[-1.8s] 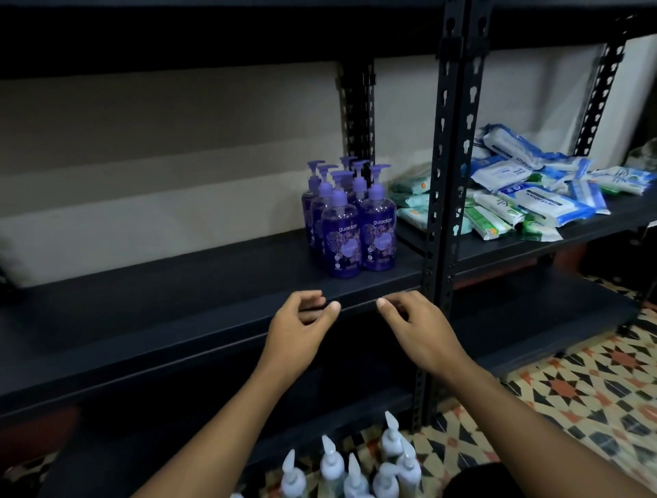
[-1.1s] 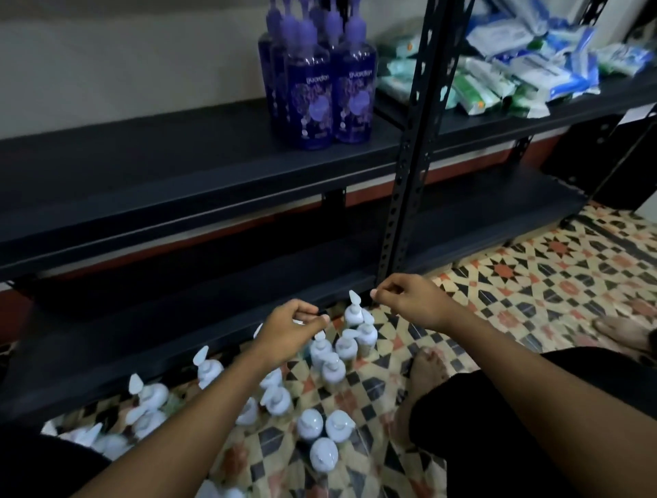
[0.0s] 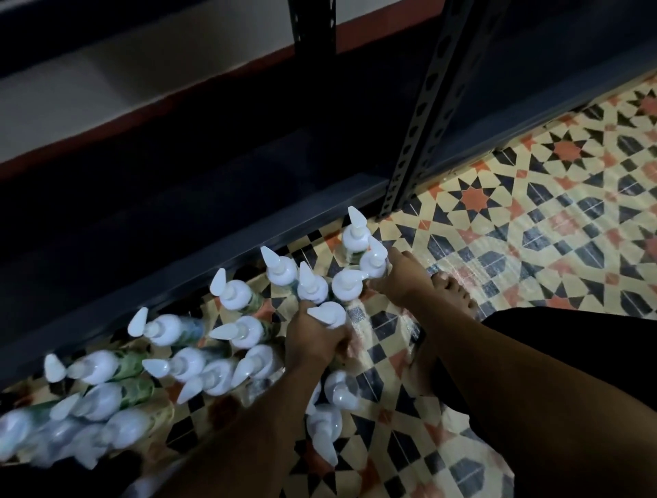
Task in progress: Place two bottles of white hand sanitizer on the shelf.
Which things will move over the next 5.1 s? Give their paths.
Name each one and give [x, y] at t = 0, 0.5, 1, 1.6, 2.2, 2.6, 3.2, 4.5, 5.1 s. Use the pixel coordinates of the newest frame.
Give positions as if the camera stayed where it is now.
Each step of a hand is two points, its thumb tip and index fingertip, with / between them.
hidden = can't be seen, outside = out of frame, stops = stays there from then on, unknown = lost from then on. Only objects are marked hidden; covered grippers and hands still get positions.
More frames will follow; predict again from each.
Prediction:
white pump bottle with orange label: [331, 321] [300, 316] hidden hidden hidden hidden hidden hidden hidden
white pump bottle with green label: [374, 266] [412, 249] hidden hidden hidden hidden hidden hidden outside
left hand: [349, 320]/[328, 311] [312, 332]/[290, 300] unknown
right hand: [371, 281]/[380, 252] [391, 256]/[416, 244] unknown

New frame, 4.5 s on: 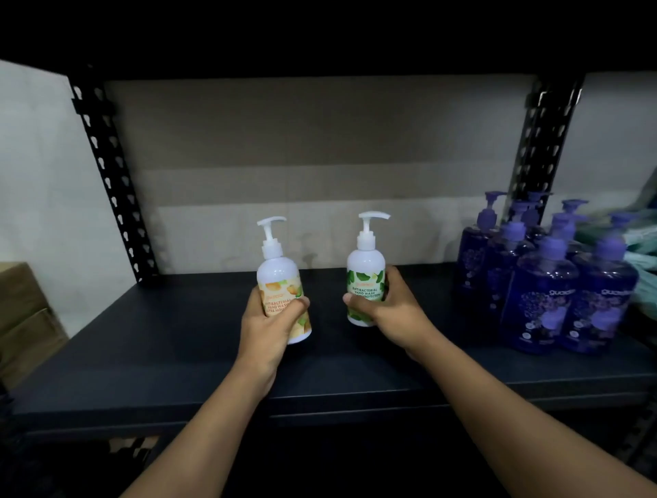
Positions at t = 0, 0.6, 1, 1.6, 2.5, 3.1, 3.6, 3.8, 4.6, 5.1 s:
white pump bottle with orange label: [283, 298] [280, 303] [279, 303] [277, 303] [276, 304] [261, 307] [263, 304] [264, 288] [266, 271] [260, 270]
white pump bottle with green label: [365, 285] [361, 295] [359, 280] [354, 270] stops
left hand: [309, 301]/[293, 288] [304, 306]/[289, 292] [303, 305]/[287, 292] [301, 305]/[287, 288] [300, 307]/[285, 293] [283, 320]/[265, 302] [278, 333]/[253, 312] [277, 314]/[256, 298] [279, 295]/[260, 282] [274, 295]/[255, 284]
right hand: [345, 298]/[361, 272] [340, 319]/[363, 284] [346, 307]/[369, 288] [343, 288]/[365, 273] [351, 297]/[376, 286] [333, 327]/[347, 310] stops

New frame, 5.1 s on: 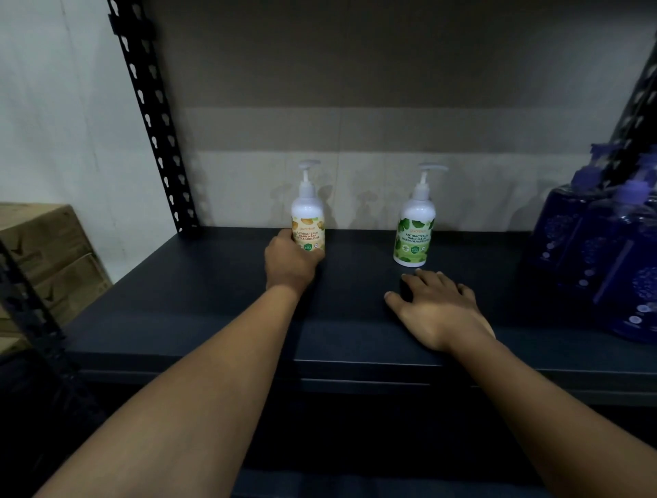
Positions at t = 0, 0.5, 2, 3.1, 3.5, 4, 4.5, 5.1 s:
white pump bottle with blue label: hidden hidden outside outside outside outside outside [272, 484]
left hand: [322, 253]/[301, 240] [331, 278]/[298, 262] outside outside/[509, 494] [336, 491]/[355, 490] outside outside outside/[294, 446]
right hand: [389, 290]/[402, 273] [398, 302]/[405, 297] outside outside outside outside/[402, 480] outside outside/[402, 456]

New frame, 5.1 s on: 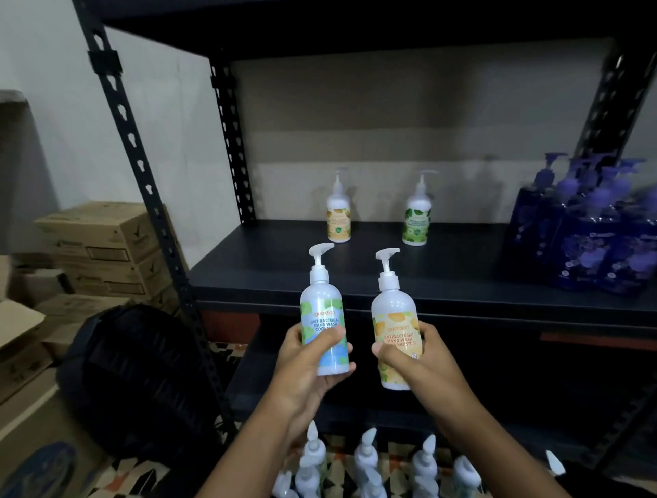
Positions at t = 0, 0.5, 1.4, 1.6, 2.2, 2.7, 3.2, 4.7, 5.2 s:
white pump bottle with blue label: [324, 328] [300, 237] [303, 236] [302, 236] [298, 238] [299, 238] [283, 239] [254, 238] [253, 221]
white pump bottle with orange label: [397, 338] [365, 234] [364, 230] [364, 224] stops
left hand: [344, 328]/[334, 321] [311, 234]/[307, 232] [315, 231]/[310, 229] [313, 231]/[309, 230] [309, 232]/[305, 231] [309, 233]/[305, 233] [298, 231]/[292, 235] [263, 253]/[242, 242] [256, 235]/[246, 229]
right hand: [373, 344]/[392, 325] [346, 240]/[360, 231] [354, 246]/[373, 231] [355, 240]/[374, 228] [355, 235]/[372, 223] [354, 234]/[372, 223] [336, 254]/[350, 245] [302, 262]/[315, 251] [302, 262]/[315, 251]

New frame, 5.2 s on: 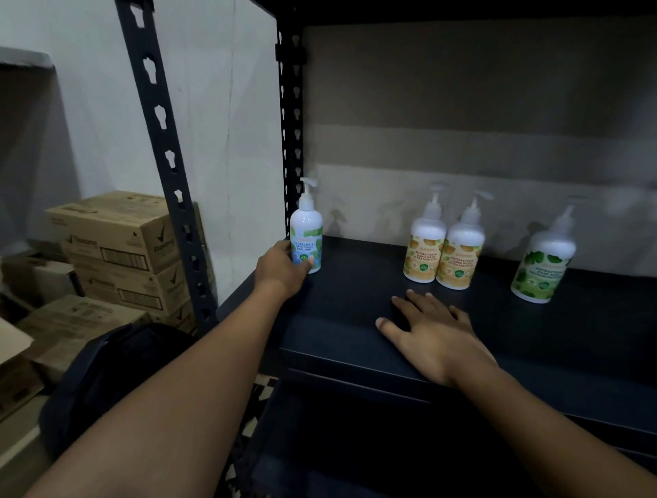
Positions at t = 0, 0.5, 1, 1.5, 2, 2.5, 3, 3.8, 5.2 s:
left hand: [310, 260]/[296, 249] [307, 251]/[293, 246] [317, 268]/[292, 257] [441, 437]/[431, 418] outside outside outside outside [496, 495]/[520, 487]
right hand: [381, 316]/[392, 294] [380, 315]/[391, 293] [385, 317]/[398, 304] [538, 489]/[525, 479] outside outside outside outside outside

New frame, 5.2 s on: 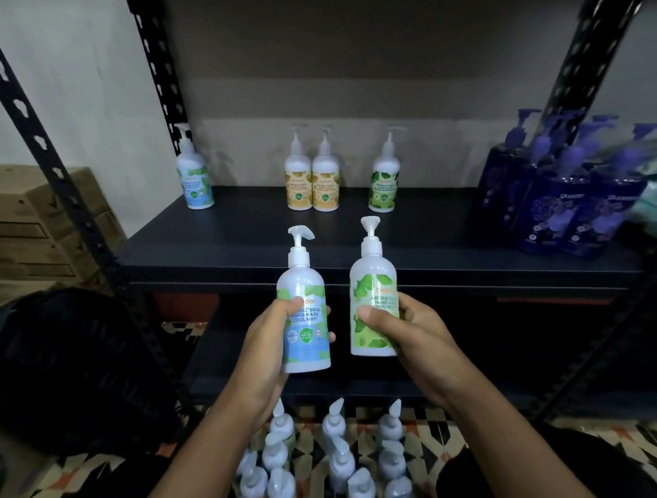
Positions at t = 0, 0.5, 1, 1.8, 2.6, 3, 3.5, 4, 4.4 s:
white pump bottle with blue label: [304, 318] [328, 287] [343, 203] [349, 208] [341, 210] [342, 210] [320, 208] [220, 213] [209, 219]
white pump bottle with green label: [374, 305] [406, 286] [424, 180] [421, 198] [413, 185] stops
left hand: [298, 304]/[320, 302] [322, 271]/[339, 273] [361, 198]/[352, 189] [365, 203]/[359, 194] [357, 205]/[351, 196] [358, 206]/[351, 198] [338, 205]/[328, 198] [238, 213]/[217, 190] [224, 225]/[205, 201]
right hand: [361, 314]/[359, 301] [389, 288]/[399, 265] [402, 189]/[419, 172] [404, 215]/[429, 193] [400, 204]/[421, 198] [399, 200]/[419, 197] [366, 225]/[378, 215] [273, 233]/[289, 223] [265, 232]/[276, 220]

